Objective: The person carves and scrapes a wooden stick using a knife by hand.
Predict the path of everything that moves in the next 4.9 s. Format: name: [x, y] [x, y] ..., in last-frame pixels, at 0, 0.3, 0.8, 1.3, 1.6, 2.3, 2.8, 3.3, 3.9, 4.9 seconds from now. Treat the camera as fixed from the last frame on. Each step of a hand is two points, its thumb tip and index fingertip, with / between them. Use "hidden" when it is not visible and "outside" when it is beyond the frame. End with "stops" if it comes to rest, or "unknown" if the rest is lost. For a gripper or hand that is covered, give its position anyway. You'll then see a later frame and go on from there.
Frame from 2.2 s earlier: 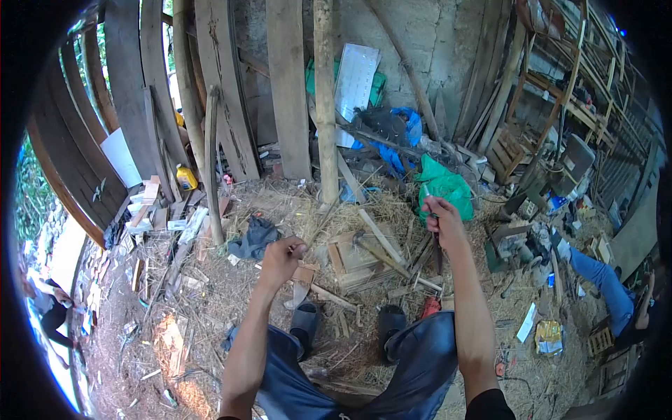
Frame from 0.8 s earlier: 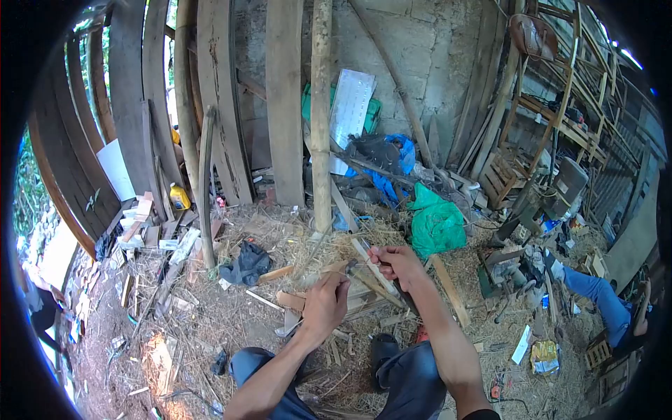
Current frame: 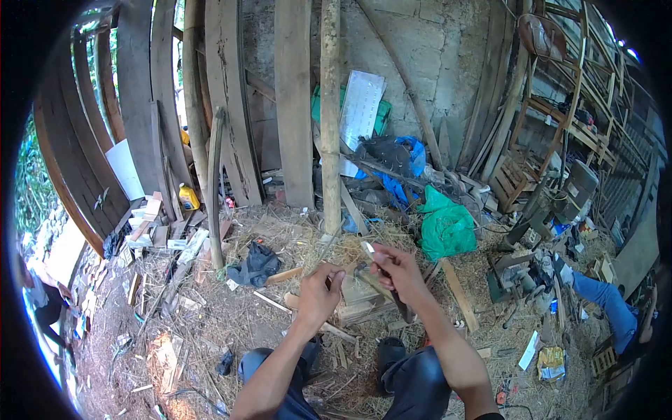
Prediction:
dark-handled knife: [386, 279] [400, 270] [377, 292] [373, 296] [398, 282] [397, 287] [361, 298] [413, 274] [385, 286] [386, 289]
thin wooden stick: [349, 272] [359, 275] [351, 281] [350, 285] [358, 280] [352, 281] [341, 278] [328, 287] [357, 274] [349, 284]
left hand: [341, 276]/[338, 274] [350, 285]/[350, 280] [345, 285]/[347, 283] [344, 290]/[348, 285] [350, 294]/[353, 290] [342, 298]/[345, 288] [338, 285]/[337, 278] [319, 294]/[322, 291] [347, 286]/[350, 283] [339, 296]/[342, 298]
right hand: [377, 256]/[371, 249] [394, 245]/[388, 247] [364, 267]/[358, 272] [357, 280]/[355, 285] [387, 257]/[387, 268] [385, 257]/[383, 262] [347, 272]/[346, 278] [410, 244]/[405, 246] [370, 263]/[370, 268] [371, 266]/[369, 274]

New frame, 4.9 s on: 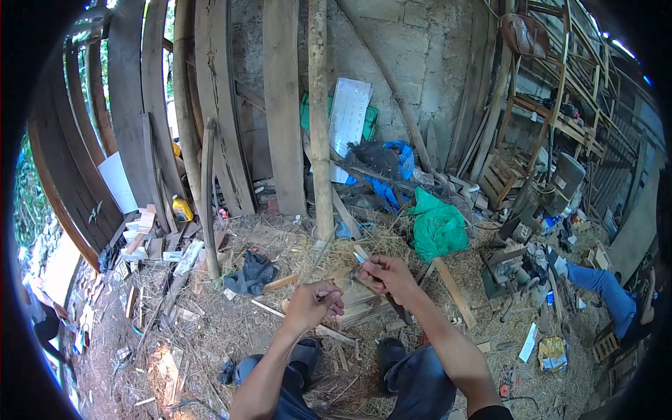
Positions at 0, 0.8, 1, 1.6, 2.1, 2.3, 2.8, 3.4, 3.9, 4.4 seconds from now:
dark-handled knife: [382, 287] [392, 278] [374, 291] [384, 291] [426, 268] [417, 273] [400, 272] [386, 274] [381, 278] [418, 260]
thin wooden stick: [346, 282] [345, 286] [350, 278] [351, 282] [358, 297] [340, 274] [355, 276] [354, 274] [346, 273] [341, 275]
left hand: [338, 295]/[341, 297] [338, 293]/[340, 291] [346, 285]/[348, 287] [349, 287]/[348, 286] [351, 298]/[350, 299] [332, 281]/[330, 281] [345, 285]/[344, 283] [348, 289]/[348, 281] [338, 279]/[339, 277] [332, 280]/[333, 280]
right hand: [367, 265]/[366, 272] [380, 251]/[375, 253] [359, 270]/[356, 276] [373, 261]/[368, 266] [421, 235]/[418, 237] [411, 244]/[408, 249] [382, 252]/[381, 253] [375, 249]/[372, 255] [364, 256]/[361, 257] [410, 233]/[404, 236]

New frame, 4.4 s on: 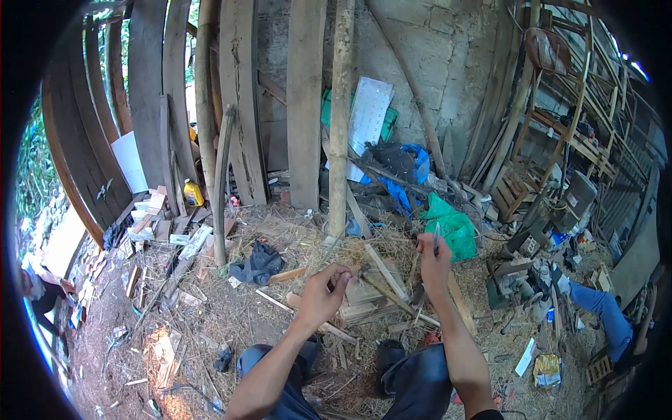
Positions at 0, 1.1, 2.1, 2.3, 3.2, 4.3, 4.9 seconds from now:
dark-handled knife: [433, 262] [405, 285] [406, 288] [436, 276] [392, 291] [407, 283] [425, 275]
thin wooden stick: [356, 271] [369, 278] [368, 281] [350, 283] [366, 277] [367, 275] [360, 278]
left hand: [347, 276]/[347, 275] [356, 288]/[359, 294] [357, 288]/[358, 291] [341, 287]/[343, 292] [360, 288]/[360, 284] [355, 285]/[355, 281] [351, 286]/[351, 286]
right hand: [427, 235]/[420, 238] [394, 258]/[389, 262] [394, 260]/[393, 261] [434, 240]/[431, 241] [383, 267]/[378, 274] [401, 252]/[394, 252] [429, 243]/[422, 243]

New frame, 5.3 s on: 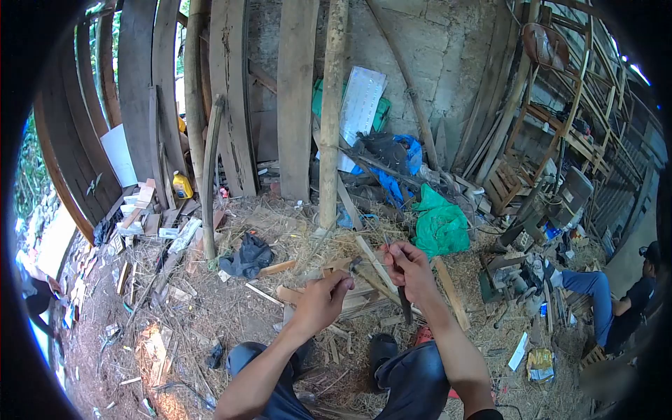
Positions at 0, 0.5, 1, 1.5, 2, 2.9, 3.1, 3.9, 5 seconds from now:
dark-handled knife: [400, 281] [418, 276] [395, 282] [401, 280] [413, 275] [375, 286] [393, 276] [403, 279] [408, 274]
thin wooden stick: [358, 273] [352, 276] [352, 271] [361, 271] [352, 269] [347, 264] [347, 268] [357, 274] [333, 268]
left hand: [348, 282]/[349, 281] [344, 286]/[344, 285] [342, 282]/[343, 278] [355, 285]/[353, 281] [342, 280]/[340, 276] [340, 273]/[339, 268] [339, 276]/[337, 274] [349, 283]/[348, 282] [321, 274]/[322, 276]
right hand: [394, 247]/[385, 248] [413, 241]/[407, 242] [389, 248]/[384, 251] [395, 241]/[389, 246] [416, 240]/[409, 237] [369, 253]/[360, 251] [395, 242]/[386, 241] [399, 245]/[391, 249] [406, 242]/[402, 241]

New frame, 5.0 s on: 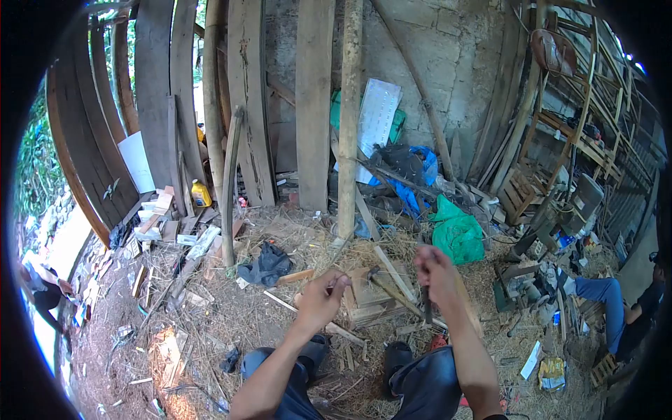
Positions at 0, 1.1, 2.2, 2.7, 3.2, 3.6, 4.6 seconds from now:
dark-handled knife: [425, 281] [433, 279] [406, 293] [426, 283] [437, 276] [388, 301] [420, 291]
thin wooden stick: [355, 275] [371, 289] [375, 281] [378, 283] [373, 285] [364, 285] [371, 285]
left hand: [343, 280]/[344, 283] [364, 295]/[365, 304] [365, 291]/[366, 297] [368, 295]/[369, 301] [364, 291]/[365, 301] [362, 286]/[365, 294] [361, 295]/[361, 300]
right hand: [424, 251]/[420, 250] [433, 247]/[426, 249] [393, 264]/[387, 267] [420, 248]/[413, 254] [438, 242]/[431, 246] [377, 276]/[371, 280] [411, 258]/[405, 262]

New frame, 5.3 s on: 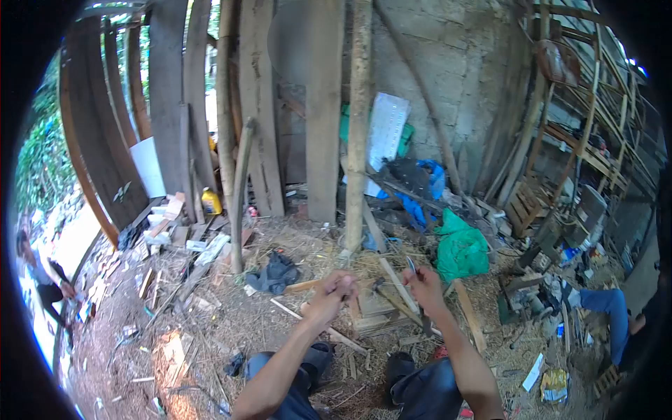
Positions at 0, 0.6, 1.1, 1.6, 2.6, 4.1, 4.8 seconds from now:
dark-handled knife: [420, 296] [399, 291] [414, 288] [431, 283] [416, 290] [449, 285] [406, 299]
thin wooden stick: [355, 278] [334, 268] [352, 304] [354, 281] [380, 283] [352, 284] [376, 288]
left hand: [349, 280]/[353, 280] [324, 258]/[326, 257] [336, 314]/[348, 307] [347, 285]/[349, 285] [371, 293]/[371, 291] [343, 288]/[345, 289] [365, 294]/[365, 296]
right hand: [409, 273]/[406, 277] [387, 290]/[387, 286] [407, 282]/[402, 276] [425, 265]/[424, 261] [410, 263]/[404, 264] [449, 260]/[446, 258] [397, 274]/[392, 274]

